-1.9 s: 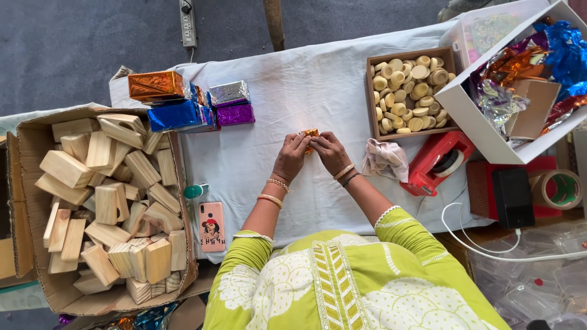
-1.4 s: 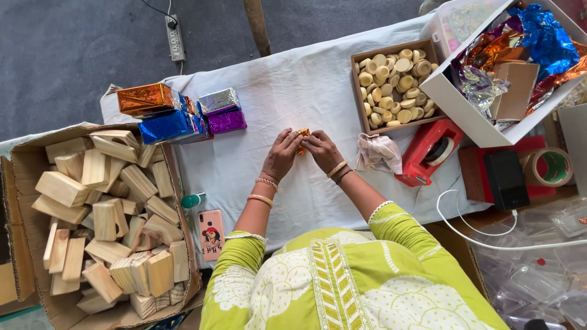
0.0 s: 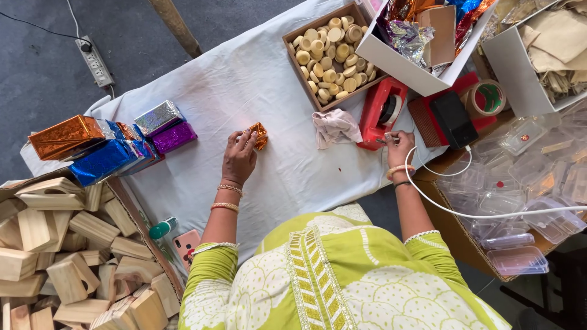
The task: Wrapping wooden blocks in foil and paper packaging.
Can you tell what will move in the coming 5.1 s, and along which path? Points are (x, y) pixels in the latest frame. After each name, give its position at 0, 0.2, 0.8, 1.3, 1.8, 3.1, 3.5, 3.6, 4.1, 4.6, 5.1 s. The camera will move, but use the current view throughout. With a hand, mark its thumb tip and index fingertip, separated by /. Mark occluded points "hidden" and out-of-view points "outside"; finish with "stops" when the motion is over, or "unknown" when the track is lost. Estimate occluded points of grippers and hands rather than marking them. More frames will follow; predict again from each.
piece of clear tape: hidden (384, 141) (384, 148) (379, 150) (340, 158) (255, 132) hidden hidden hidden hidden hidden
left hand: (250, 149)/(255, 134) (250, 149)/(255, 134) (249, 149)/(254, 133) (254, 150)/(256, 134) (253, 151)/(254, 132) (254, 152)/(254, 138) (254, 152)/(254, 139) (255, 152)/(253, 138) (263, 144)/(253, 120) (242, 143)/(237, 135) (259, 145)/(248, 129)
right hand: (386, 135)/(389, 134) (385, 138)/(388, 137) (384, 148)/(386, 145) (379, 148)/(381, 149) (335, 158)/(335, 158) (257, 136)/(260, 129) (261, 137)/(258, 129) (262, 137)/(258, 129) (264, 140)/(259, 130) (269, 139)/(271, 116) (259, 142)/(251, 126)

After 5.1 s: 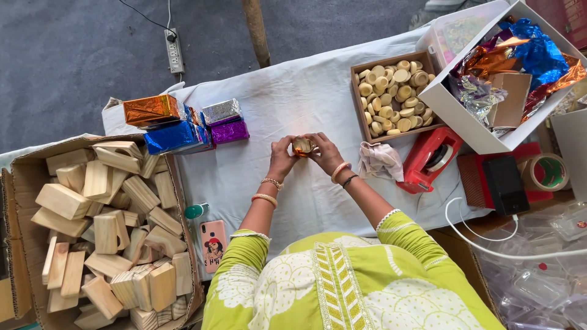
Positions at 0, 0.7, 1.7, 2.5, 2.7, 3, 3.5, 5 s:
right hand: (306, 153)/(303, 137) (302, 152)/(305, 147) (317, 148)/(316, 133) (310, 144)/(315, 128) (316, 135)/(322, 123) (314, 143)/(315, 130) (309, 148)/(318, 136) (307, 144)/(307, 134)

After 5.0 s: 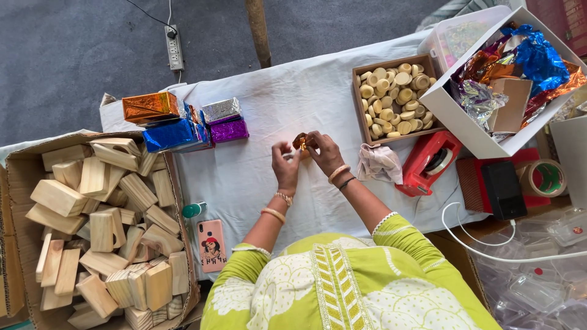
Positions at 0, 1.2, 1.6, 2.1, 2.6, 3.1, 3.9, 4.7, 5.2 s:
left hand: (299, 151)/(290, 142) (300, 150)/(298, 147) (303, 153)/(303, 146) (299, 164)/(303, 154) (309, 160)/(305, 158) (302, 153)/(292, 144) (302, 149)/(301, 145) (306, 155)/(305, 151) (303, 155)/(302, 149)
right hand: (309, 147)/(309, 136) (308, 147)/(309, 135) (308, 148)/(309, 135) (309, 149)/(311, 139) (310, 147)/(305, 135) (309, 146)/(304, 141) (310, 145)/(305, 143) (312, 150)/(310, 148) (313, 157)/(308, 151)

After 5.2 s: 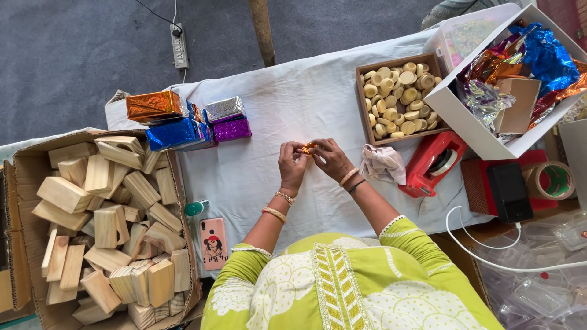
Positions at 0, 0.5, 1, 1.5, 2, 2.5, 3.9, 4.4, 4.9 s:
right hand: (314, 156)/(309, 149) (320, 151)/(324, 145) (316, 145)/(314, 137) (311, 146)/(308, 139) (310, 149)/(308, 140) (310, 150)/(308, 142) (312, 149)/(307, 137) (317, 142)/(313, 130) (307, 145)/(305, 141)

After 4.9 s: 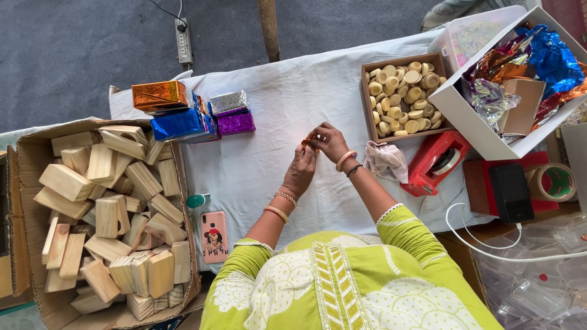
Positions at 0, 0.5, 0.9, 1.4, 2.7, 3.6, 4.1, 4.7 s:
piece of clear tape: hidden hidden hidden hidden hidden (429, 184) (430, 193) (426, 196)
right hand: (310, 141)/(308, 137) (315, 147)/(312, 143) (317, 151)/(313, 143) (318, 151)/(313, 145) (445, 185)/(453, 182) (428, 185)/(431, 186) (437, 189)/(438, 190) (426, 197)/(434, 201)

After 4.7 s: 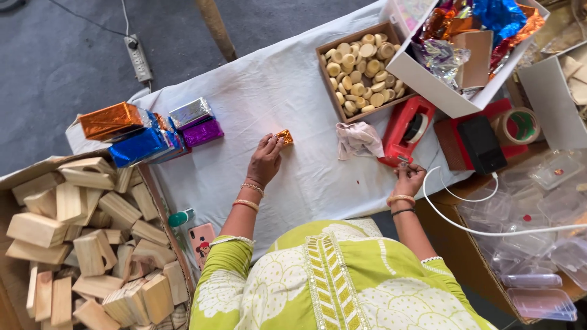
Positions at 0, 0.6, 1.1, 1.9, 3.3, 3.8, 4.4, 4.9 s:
piece of clear tape: (403, 162) (399, 163) (322, 145) (281, 132) hidden hidden hidden hidden
left hand: (276, 153)/(282, 139) (277, 153)/(282, 137) (276, 153)/(281, 137) (277, 153)/(279, 136) (278, 151)/(279, 139) (277, 151)/(278, 140) (277, 151)/(277, 140) (275, 148)/(271, 130)
right hand: (403, 163)/(411, 165) (401, 161)/(405, 164) (322, 148)/(321, 144) (281, 132)/(280, 132) (280, 134)/(282, 126) (281, 134)/(287, 125) (293, 132)/(294, 129) (300, 130)/(299, 127)

